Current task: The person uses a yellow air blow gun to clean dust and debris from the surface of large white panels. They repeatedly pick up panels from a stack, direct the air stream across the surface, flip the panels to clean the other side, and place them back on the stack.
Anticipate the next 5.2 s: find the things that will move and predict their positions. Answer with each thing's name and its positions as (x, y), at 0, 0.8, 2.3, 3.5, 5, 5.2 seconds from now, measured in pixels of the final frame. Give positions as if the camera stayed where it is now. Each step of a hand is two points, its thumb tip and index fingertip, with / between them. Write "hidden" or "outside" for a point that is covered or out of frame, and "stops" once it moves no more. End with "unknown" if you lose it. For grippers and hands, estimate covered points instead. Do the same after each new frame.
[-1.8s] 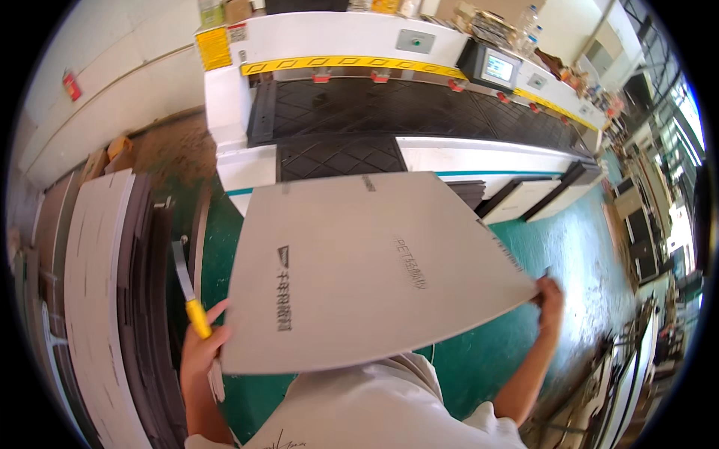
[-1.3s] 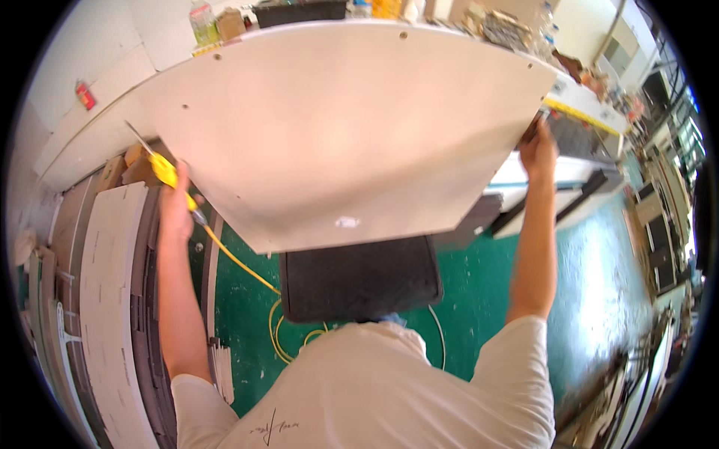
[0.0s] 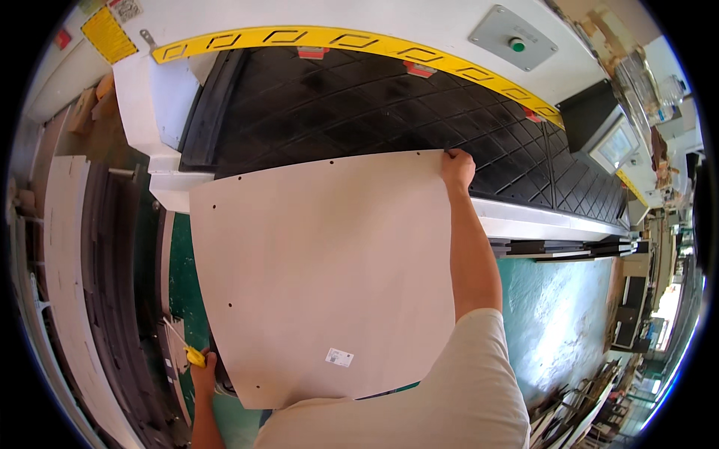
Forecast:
large white panel: (326, 275) (302, 270) (309, 342) (370, 302) (337, 265) (337, 265)
yellow air blow gun with hose: (194, 356) (211, 363) (341, 444) (394, 410) (394, 411) (394, 432)
small metal scraper blade: (448, 153) hidden (241, 394) (471, 337) (462, 360) (464, 351)
left hand: (211, 353)/(208, 350) (217, 359)/(222, 367) (347, 444)/(346, 444) (406, 405)/(401, 404) (398, 415)/(384, 414) (401, 430)/(382, 432)
right hand: (446, 153)/(448, 152) (244, 180)/(243, 183) (246, 394)/(243, 393) (476, 336)/(471, 338) (471, 355)/(467, 357) (471, 352)/(469, 350)

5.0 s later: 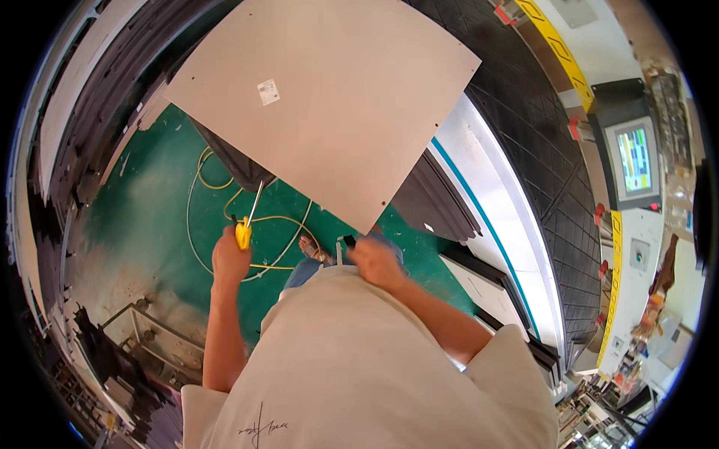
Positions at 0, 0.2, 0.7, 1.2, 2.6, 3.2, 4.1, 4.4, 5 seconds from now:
yellow air blow gun with hose: (244, 233) (221, 245) (300, 151) (259, 66) (221, 59) outside (349, 72) (289, 32) (195, 114)
small metal scraper blade: (349, 241) (360, 230) (397, 155) (449, 77) (340, 77) (604, 62) hidden hidden hidden
left hand: (242, 242)/(233, 226) (228, 251)/(211, 230) (300, 166)/(280, 171) (266, 84)/(247, 102) (211, 63)/(209, 71) outside (344, 84)/(320, 92) (295, 27)/(290, 48) (172, 117)/(182, 108)
right hand: (362, 247)/(357, 243) (365, 241)/(366, 236) (400, 152)/(400, 153) (431, 77)/(431, 79) (344, 73)/(347, 75) (610, 72)/(610, 75) (608, 18)/(621, 14) (300, 44)/(310, 43) (198, 117)/(194, 135)

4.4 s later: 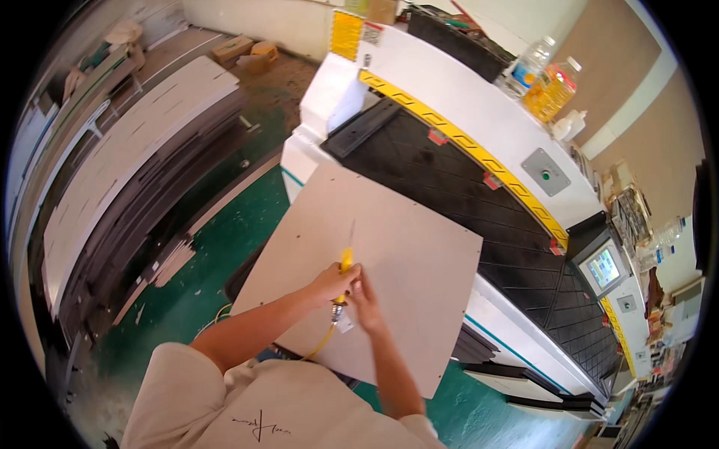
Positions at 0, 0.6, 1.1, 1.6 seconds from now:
large white panel: (365, 275) (365, 275) (357, 282) (362, 305)
yellow air blow gun with hose: (346, 263) (279, 338) (278, 386) (386, 420)
left hand: (357, 265)/(349, 276) (256, 341)/(261, 330) (245, 316)/(249, 289) (241, 334)/(232, 305)
right hand: (362, 279)/(361, 266) (289, 346)/(283, 355) (280, 401)/(277, 396) (375, 425)/(371, 423)

